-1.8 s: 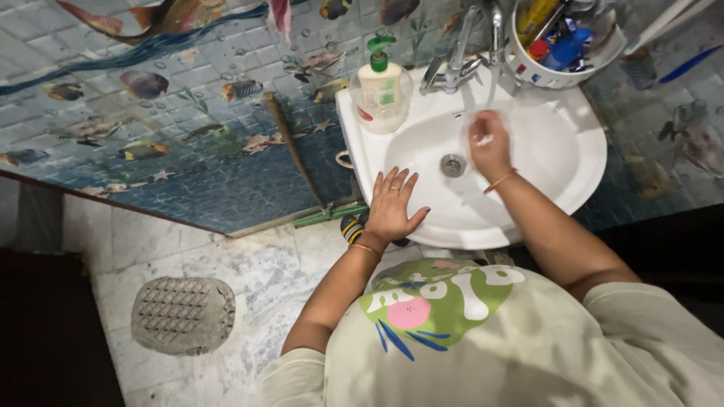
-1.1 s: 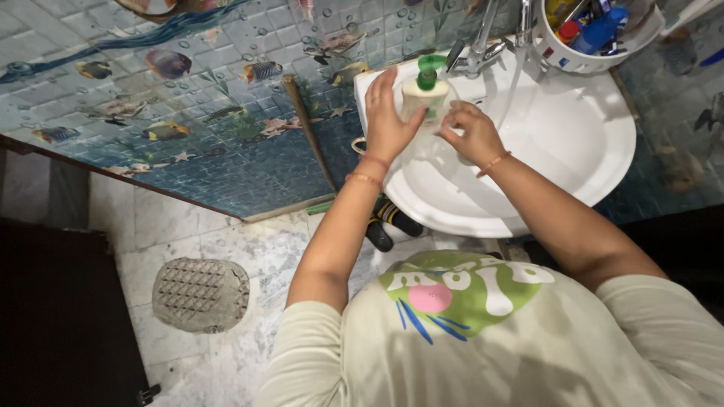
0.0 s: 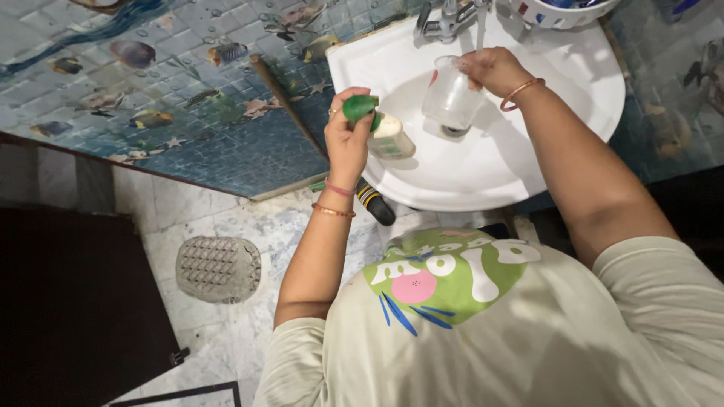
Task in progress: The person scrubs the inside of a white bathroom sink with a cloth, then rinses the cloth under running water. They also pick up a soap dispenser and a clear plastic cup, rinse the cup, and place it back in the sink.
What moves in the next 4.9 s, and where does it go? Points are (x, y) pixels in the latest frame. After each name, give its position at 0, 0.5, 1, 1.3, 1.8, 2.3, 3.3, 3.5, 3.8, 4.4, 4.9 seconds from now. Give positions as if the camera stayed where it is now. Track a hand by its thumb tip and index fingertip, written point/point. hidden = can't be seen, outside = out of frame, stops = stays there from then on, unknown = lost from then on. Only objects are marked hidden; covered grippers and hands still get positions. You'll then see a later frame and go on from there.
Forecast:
soap dispenser with green pump: (382, 131) (390, 152) (397, 155) (402, 156) (402, 158) (405, 153) stops
clear plastic cup with red label: (454, 94) (464, 101) (461, 130) (467, 127) (462, 126) (465, 126) (468, 126) stops
left hand: (372, 112)/(375, 104) (386, 137)/(388, 130) (394, 138)/(395, 129) (402, 139)/(403, 131) (412, 142)/(409, 134) (421, 139)/(413, 130) (425, 143)/(414, 132) stops
right hand: (461, 68)/(457, 70) (451, 57)/(461, 67) (472, 146)/(467, 142) (477, 154)/(464, 140) (476, 145)/(468, 136) (481, 144)/(474, 146) stops

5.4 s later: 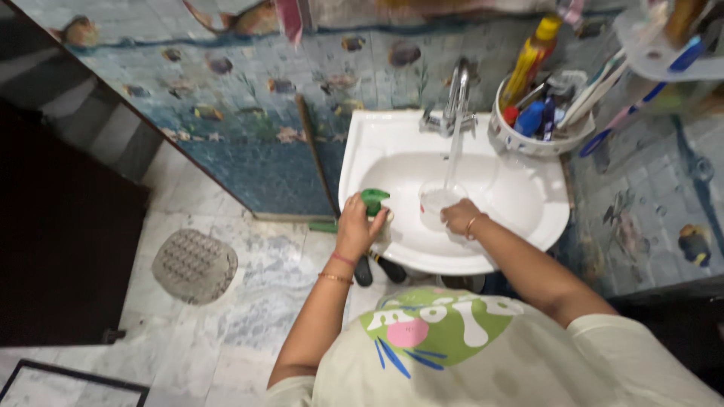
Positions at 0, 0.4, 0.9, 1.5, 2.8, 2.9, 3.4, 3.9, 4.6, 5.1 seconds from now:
soap dispenser with green pump: (378, 213) (378, 207) (377, 205) (384, 206) (400, 214) (400, 213) (402, 215) (395, 221) (356, 226) (361, 222)
clear plastic cup with red label: (441, 203) (442, 200) (439, 198) (472, 152) (504, 95) (499, 96) (504, 80) (482, 156) (437, 142) (437, 129)
left hand: (386, 210)/(379, 199) (387, 204)/(380, 193) (386, 203)/(381, 190) (391, 207)/(386, 196) (405, 219)/(397, 208) (406, 219)/(396, 209) (407, 220)/(397, 209) (400, 221)/(395, 209) (362, 220)/(360, 207) (365, 218)/(362, 205)
right hand: (448, 225)/(444, 221) (446, 216)/(442, 210) (442, 204)/(440, 205) (490, 155)/(486, 145) (527, 75)/(517, 59) (520, 72)/(510, 56) (524, 53)/(517, 42) (499, 155)/(496, 149) (451, 119)/(451, 118) (443, 139)/(437, 133)

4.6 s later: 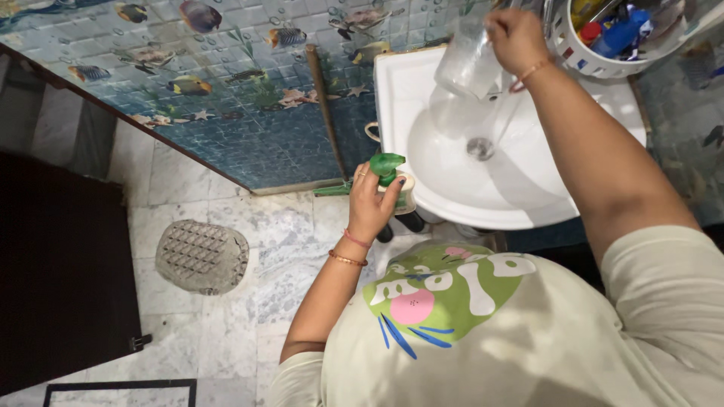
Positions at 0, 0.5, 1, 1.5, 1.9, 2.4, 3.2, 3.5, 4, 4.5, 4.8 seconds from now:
soap dispenser with green pump: (396, 187) (400, 181) (405, 185) (406, 185) (406, 186) (408, 186) stops
clear plastic cup with red label: (472, 60) (479, 42) (477, 64) (465, 97) (478, 65) (485, 142) (486, 138) (495, 130) (519, 121) stops
left hand: (402, 178)/(398, 163) (404, 175)/(399, 160) (408, 178)/(404, 161) (409, 176)/(405, 160) (410, 178)/(406, 162) (411, 178)/(409, 162) (419, 181)/(418, 165) stops
right hand: (490, 24)/(489, 22) (488, 55)/(480, 48) (502, 45)/(497, 38) (468, 98)/(461, 90) (514, 40)/(510, 32) (478, 130)/(491, 123) (486, 154)/(497, 150) (495, 146)/(510, 143) (516, 139)/(531, 134) stops

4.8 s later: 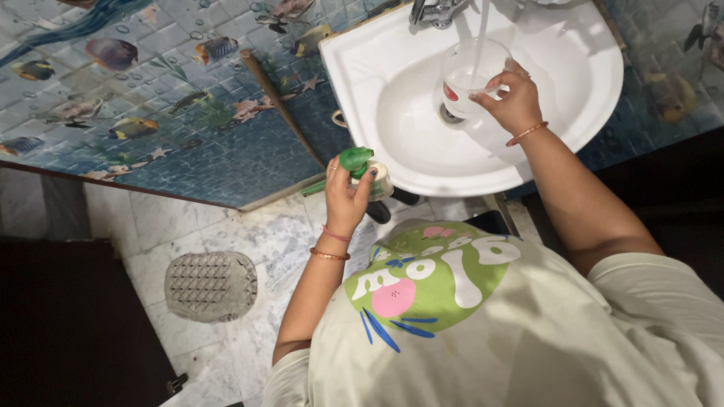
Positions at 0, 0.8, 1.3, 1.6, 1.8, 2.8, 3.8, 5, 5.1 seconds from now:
soap dispenser with green pump: (372, 176) (372, 176) (367, 180) (354, 191) (347, 200) (345, 200) (352, 214) (349, 226) (350, 225)
clear plastic cup with red label: (474, 78) (474, 82) (465, 86) (437, 84) (423, 86) (411, 99) (384, 136) (380, 172) (380, 174)
left hand: (373, 169)/(368, 155) (374, 168)/(368, 155) (368, 173)/(361, 160) (355, 184)/(348, 172) (350, 191)/(342, 181) (349, 195)/(342, 184) (357, 209)/(348, 197) (352, 221)/(343, 209) (353, 220)/(344, 207)
right hand: (474, 97)/(489, 91) (474, 98)/(491, 91) (464, 102)/(480, 93) (436, 98)/(455, 88) (429, 94)/(444, 81) (422, 108)/(435, 94) (404, 148)/(412, 133) (399, 174)/(410, 156) (397, 176)/(407, 159)

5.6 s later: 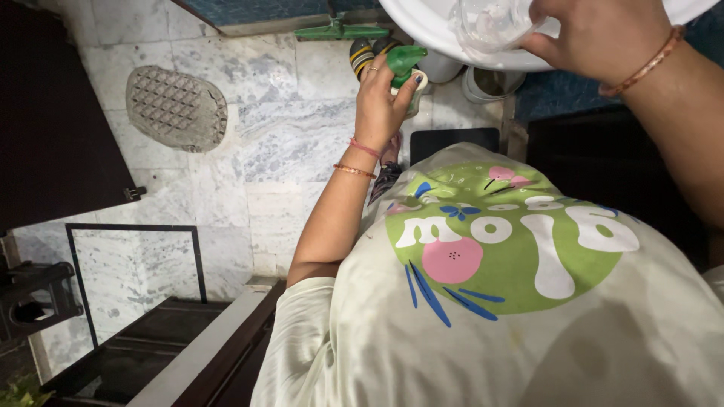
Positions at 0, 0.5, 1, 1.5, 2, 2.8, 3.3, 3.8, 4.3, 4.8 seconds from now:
soap dispenser with green pump: (411, 83) (424, 84) (445, 83) (475, 82) (503, 90) (514, 110) (518, 109) stops
clear plastic cup with red label: (496, 23) (531, 33) (575, 40) (645, 45) (685, 89) (677, 103) (699, 116) outside outside outside
left hand: (417, 79)/(414, 56) (429, 79)/(426, 57) (452, 77)/(450, 55) (487, 77)/(492, 51) (516, 84)/(527, 57) (533, 100)/(554, 68) (538, 100)/(554, 72) (542, 102)/(560, 73) (544, 102)/(554, 76) (547, 101)/(568, 71)
right hand: (520, 41)/(548, 19) (563, 57)/(589, 34) (611, 65)/(642, 47) (683, 71)/outside (695, 123)/outside (687, 129)/outside (721, 134)/outside outside outside outside

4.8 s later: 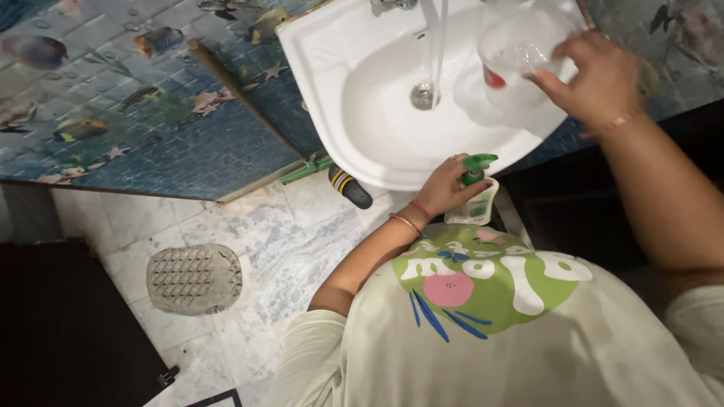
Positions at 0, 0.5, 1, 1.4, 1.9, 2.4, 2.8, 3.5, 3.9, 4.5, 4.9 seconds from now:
soap dispenser with green pump: (474, 196) (469, 199) (468, 198) (470, 200) (475, 194) (369, 78) (343, 24) (319, 18) (317, 33) (316, 33) (313, 29)
clear plastic cup with red label: (521, 59) (465, 64) (485, 114) (468, 52) (492, 105) (481, 87) (477, 68) (460, 70) (434, 72) (497, 59) (433, 86)
left hand: (488, 185)/(490, 162) (489, 186)/(490, 164) (488, 186)/(490, 165) (490, 187)/(493, 164) (488, 191)/(490, 172) (376, 61)/(359, 40) outside outside outside outside/(293, 3) outside
right hand: (536, 81)/(563, 64) (479, 35)/(511, 35) (496, 88)/(527, 85) (471, 2)/(503, 11) (513, 92)/(537, 89) (489, 114)/(507, 97) (485, 103)/(504, 84) (469, 96)/(492, 75) (413, 64)/(446, 40) (458, 81)/(460, 59) (428, 81)/(449, 56)

